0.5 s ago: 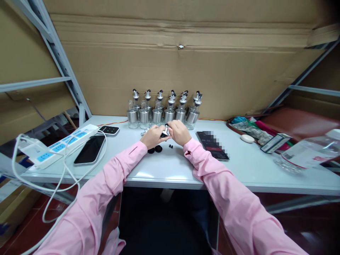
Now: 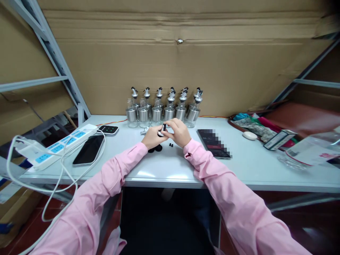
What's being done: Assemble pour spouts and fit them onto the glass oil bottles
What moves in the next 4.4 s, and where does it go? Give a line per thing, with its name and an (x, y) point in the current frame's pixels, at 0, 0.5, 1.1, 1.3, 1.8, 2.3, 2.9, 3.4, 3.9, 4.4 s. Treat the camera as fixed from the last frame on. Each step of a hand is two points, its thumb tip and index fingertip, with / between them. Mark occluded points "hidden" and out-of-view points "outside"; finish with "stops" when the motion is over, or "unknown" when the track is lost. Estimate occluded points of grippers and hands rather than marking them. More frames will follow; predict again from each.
left hand: (167, 136)/(165, 134) (166, 136)/(161, 137) (161, 132)/(160, 132) (160, 132)/(159, 132) (158, 132)/(160, 131) (162, 133)/(162, 132) (160, 137)/(159, 137) stops
right hand: (162, 131)/(162, 124) (162, 133)/(166, 128) (161, 132)/(162, 125) (160, 133)/(162, 127) (159, 133)/(163, 130) (162, 134)/(163, 130) (159, 138)/(163, 134) stops

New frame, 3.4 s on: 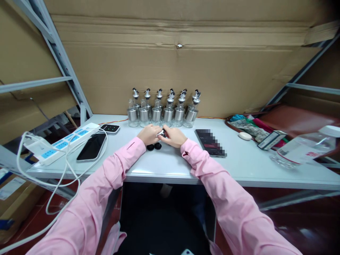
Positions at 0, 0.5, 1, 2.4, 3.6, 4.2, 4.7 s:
left hand: (159, 135)/(158, 136) (159, 136)/(159, 136) (159, 135)/(159, 135) (157, 131)/(154, 134) (160, 133)/(160, 129) (162, 135)/(162, 133) (161, 135)/(161, 134)
right hand: (159, 137)/(163, 134) (159, 137)/(162, 134) (160, 135)/(164, 132) (172, 131)/(171, 133) (169, 134)/(166, 135) stops

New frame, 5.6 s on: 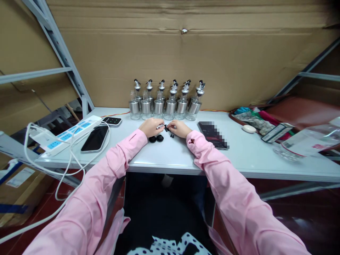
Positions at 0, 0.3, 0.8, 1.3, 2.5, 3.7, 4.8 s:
right hand: (170, 128)/(166, 129) (170, 128)/(166, 127) (172, 128)/(165, 129) (171, 128)/(165, 129) (172, 127)/(167, 127) (170, 128)/(166, 129) (165, 123)/(163, 123)

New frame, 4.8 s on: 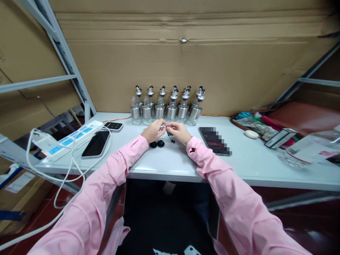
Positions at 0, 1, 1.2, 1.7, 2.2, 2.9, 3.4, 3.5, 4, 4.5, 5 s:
black rubber spout stopper: hidden hidden hidden (171, 133) (170, 133) (171, 135) (170, 136) (170, 132) (170, 124) (168, 123) (168, 121)
right hand: (166, 128)/(164, 128) (167, 126)/(167, 129) (168, 124)/(170, 131) (170, 127)/(173, 132) (169, 135)/(172, 139) (169, 137)/(174, 141) (168, 138)/(173, 139) (167, 134)/(172, 137) (168, 122)/(168, 125) (166, 124)/(166, 123) (167, 123)/(168, 121)

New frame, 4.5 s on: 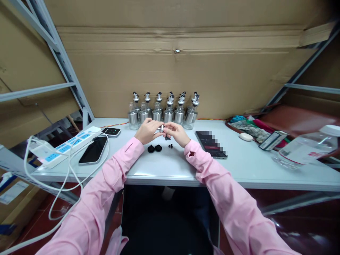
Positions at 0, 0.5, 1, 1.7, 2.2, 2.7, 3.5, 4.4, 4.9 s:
steel pour spout with black lever: (161, 128) (161, 126) (161, 128) (161, 130) (157, 139) (162, 131) (160, 131) stops
black rubber spout stopper: (165, 128) (165, 126) (165, 128) (165, 131) (161, 140) (165, 132) (164, 130) stops
left hand: (166, 133)/(163, 126) (167, 132)/(163, 125) (167, 132)/(164, 127) (167, 133)/(161, 136) (162, 141)/(157, 143) (167, 139)/(164, 130) (165, 135)/(161, 132) (164, 136)/(164, 129) (161, 135)/(163, 127)
right hand: (163, 129)/(163, 128) (163, 129)/(164, 126) (164, 132)/(165, 127) (163, 137)/(165, 132) (162, 141)/(158, 141) (165, 128)/(167, 132) (165, 135)/(165, 133) (165, 131)/(166, 129) (165, 132)/(164, 129)

